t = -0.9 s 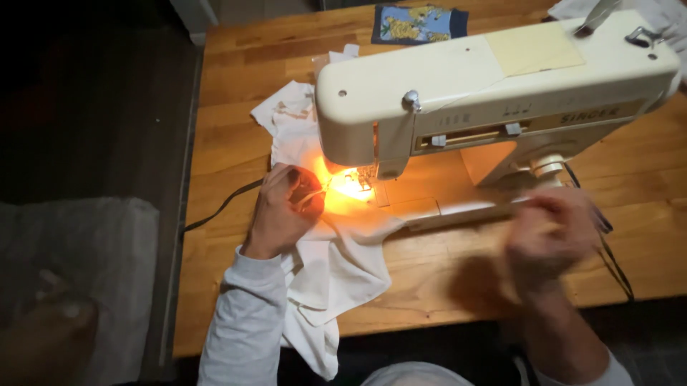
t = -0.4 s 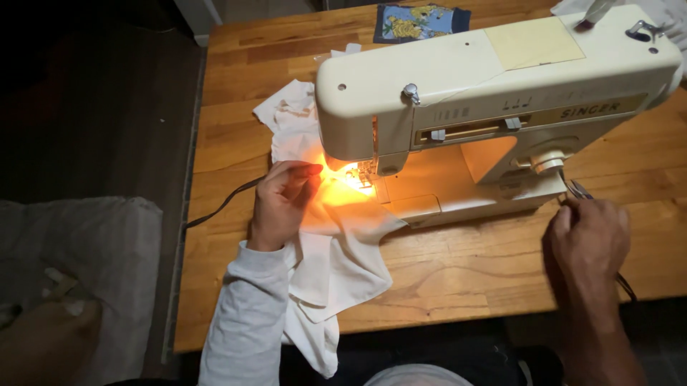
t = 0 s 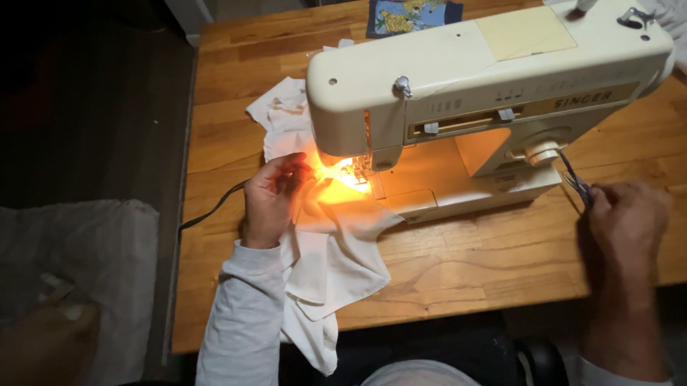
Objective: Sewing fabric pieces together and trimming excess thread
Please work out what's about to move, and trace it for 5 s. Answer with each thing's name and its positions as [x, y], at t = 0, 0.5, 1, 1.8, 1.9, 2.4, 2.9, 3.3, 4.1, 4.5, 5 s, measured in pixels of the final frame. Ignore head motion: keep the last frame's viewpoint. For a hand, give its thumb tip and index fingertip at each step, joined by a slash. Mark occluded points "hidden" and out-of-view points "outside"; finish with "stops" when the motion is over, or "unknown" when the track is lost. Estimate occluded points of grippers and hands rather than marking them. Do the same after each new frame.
white fabric piece: [324, 244] [326, 246] [326, 245] [319, 240] [319, 242] [319, 243] [331, 253] [338, 263] [336, 263] [337, 265] [338, 269]
purple-handled thread snips: [582, 192] [599, 175] [389, 202] [342, 184] [346, 187] [361, 230] [418, 317] [393, 299] [390, 296] [408, 283] [394, 278]
left hand: [305, 170]/[304, 159] [315, 177]/[312, 173] [315, 171]/[311, 174] [316, 175]/[309, 178] [314, 173]/[308, 177] [316, 195]/[312, 197] [357, 282]/[357, 275] [360, 283]/[364, 278] [366, 283]/[367, 275] [362, 284]/[362, 277] [363, 283]/[361, 278]
right hand: [598, 192]/[600, 187] [609, 182]/[613, 194] [404, 213]/[396, 194] [351, 201]/[359, 189] [352, 199]/[360, 189] [356, 236]/[354, 230] [396, 318]/[397, 322] [403, 298]/[389, 314] [400, 292]/[397, 315] [407, 291]/[399, 288] [384, 296]/[387, 280]

